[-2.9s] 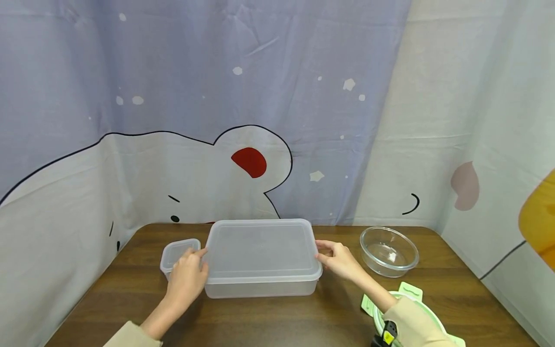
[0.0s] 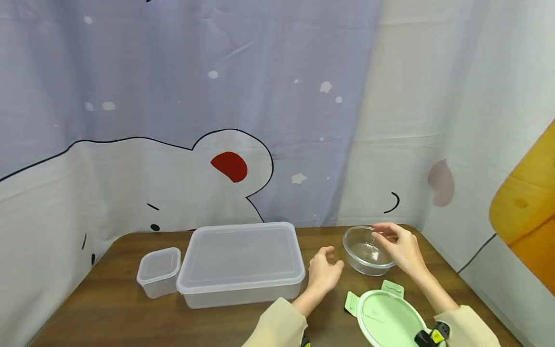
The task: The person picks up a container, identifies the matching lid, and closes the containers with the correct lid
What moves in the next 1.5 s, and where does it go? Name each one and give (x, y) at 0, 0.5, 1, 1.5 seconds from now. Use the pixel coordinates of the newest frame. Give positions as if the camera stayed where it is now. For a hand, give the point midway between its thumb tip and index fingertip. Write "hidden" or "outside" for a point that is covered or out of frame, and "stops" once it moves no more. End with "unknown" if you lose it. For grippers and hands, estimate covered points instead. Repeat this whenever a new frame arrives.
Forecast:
right hand: (371, 230) (381, 227) (384, 230) (387, 233)

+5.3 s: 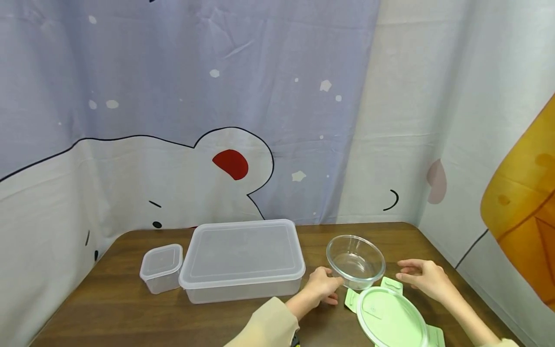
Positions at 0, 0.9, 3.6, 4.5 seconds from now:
round green lid with four locking tabs: (392, 319) (392, 319) (408, 295) (387, 251)
left hand: (336, 276) (349, 295) (362, 284) (344, 244)
right hand: (395, 268) (422, 313) (446, 286) (425, 247)

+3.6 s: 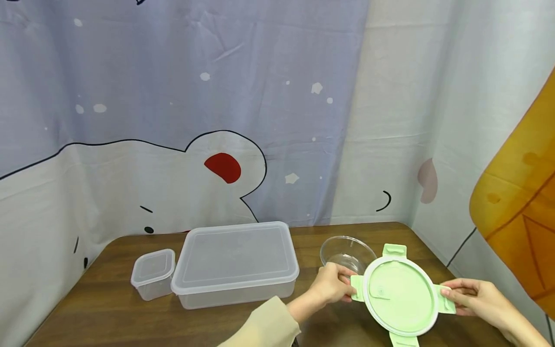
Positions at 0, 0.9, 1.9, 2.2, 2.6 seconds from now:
round green lid with four locking tabs: (401, 295) (379, 251) (361, 223) (358, 221) hidden
left hand: (355, 285) (337, 246) (322, 223) (320, 222) unknown
right hand: (438, 284) (416, 246) (398, 221) (396, 220) unknown

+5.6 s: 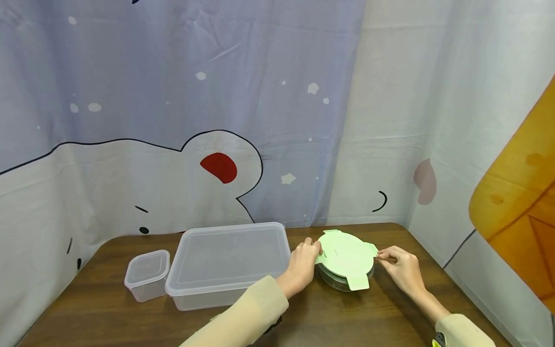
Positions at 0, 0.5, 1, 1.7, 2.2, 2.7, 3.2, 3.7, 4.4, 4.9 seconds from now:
left hand: (313, 253) (313, 254) (314, 255) (315, 254) (319, 252) (321, 253) (321, 254) (320, 253) (345, 259) (346, 260)
right hand: (376, 257) (375, 259) (375, 260) (375, 256) (364, 243) (361, 245) (361, 245) (363, 248) (352, 235) (338, 230)

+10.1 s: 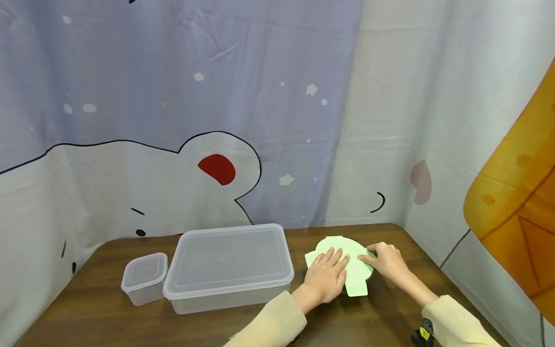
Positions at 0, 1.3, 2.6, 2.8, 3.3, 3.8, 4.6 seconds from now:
right hand: (361, 252) (364, 253) (353, 261) (350, 267) (348, 279) stops

